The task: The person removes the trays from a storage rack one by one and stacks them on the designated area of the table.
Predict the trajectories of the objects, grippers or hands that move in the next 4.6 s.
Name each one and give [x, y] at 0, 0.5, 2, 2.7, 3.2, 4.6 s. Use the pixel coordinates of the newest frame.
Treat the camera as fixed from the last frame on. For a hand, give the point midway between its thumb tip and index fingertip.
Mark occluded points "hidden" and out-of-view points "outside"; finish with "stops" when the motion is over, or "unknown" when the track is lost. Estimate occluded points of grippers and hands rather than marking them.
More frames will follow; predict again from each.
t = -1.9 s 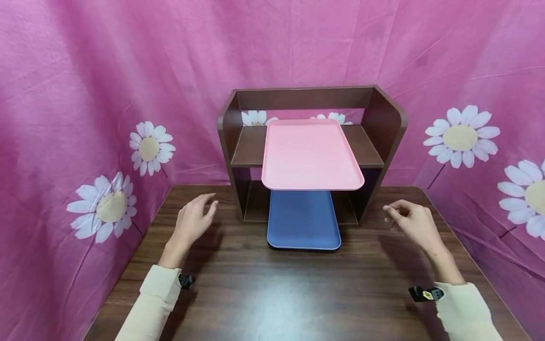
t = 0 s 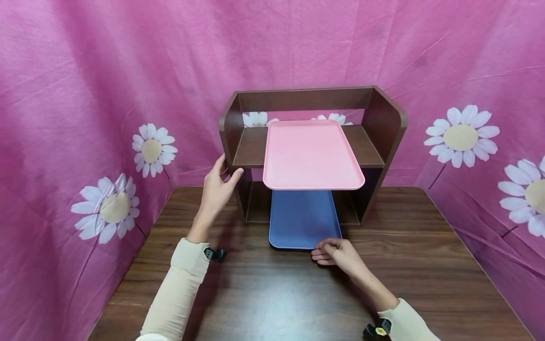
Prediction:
blue plastic tray: [304, 213] [304, 213] [312, 212] stops
right hand: [325, 250] [318, 256] [336, 242] [339, 240] [349, 236] [364, 224]

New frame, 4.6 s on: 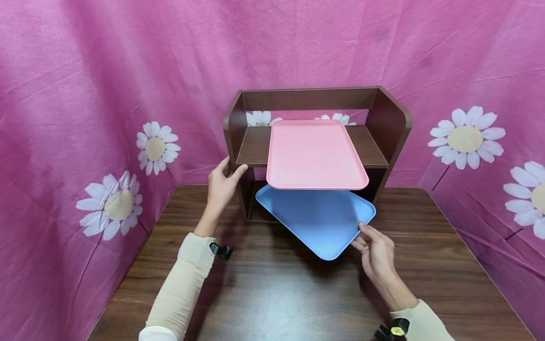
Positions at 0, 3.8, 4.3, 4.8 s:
blue plastic tray: [316, 210] hidden hidden [308, 269]

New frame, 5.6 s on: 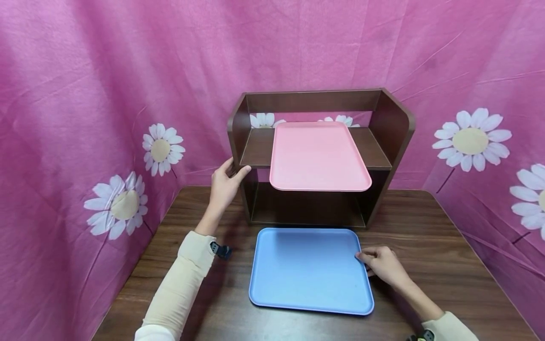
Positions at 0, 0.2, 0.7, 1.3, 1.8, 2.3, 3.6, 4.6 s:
right hand: [364, 259] [364, 259] [365, 260] [366, 261] [367, 259] [373, 240] [350, 200] [342, 183]

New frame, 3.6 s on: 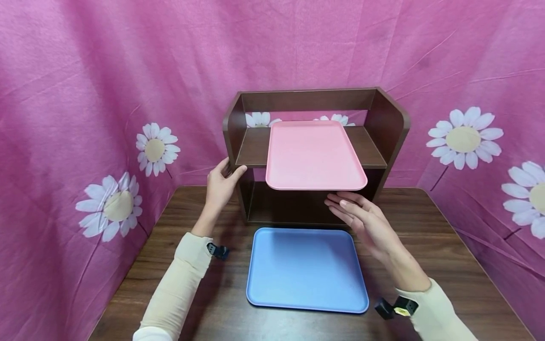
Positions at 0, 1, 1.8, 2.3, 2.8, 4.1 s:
pink plastic tray: [313, 152] [313, 152] [319, 154] [323, 155] stops
right hand: [346, 199] [338, 182] [343, 178] [351, 181] [354, 183] [365, 182]

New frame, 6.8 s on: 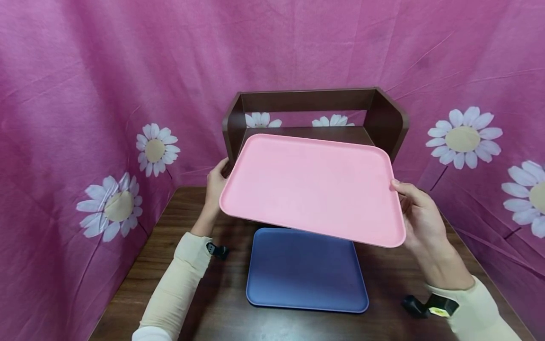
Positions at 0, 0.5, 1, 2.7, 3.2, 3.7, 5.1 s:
pink plastic tray: hidden [313, 196] [311, 207] [309, 235] [306, 241] hidden [305, 261]

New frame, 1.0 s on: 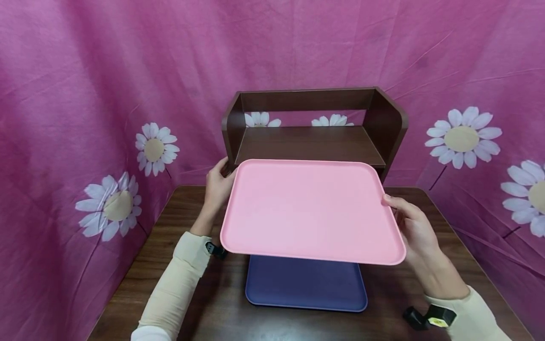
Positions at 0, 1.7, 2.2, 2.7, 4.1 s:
pink plastic tray: [310, 207] [308, 234] [306, 241] hidden [304, 260]
right hand: [392, 202] [381, 231] [376, 238] unknown

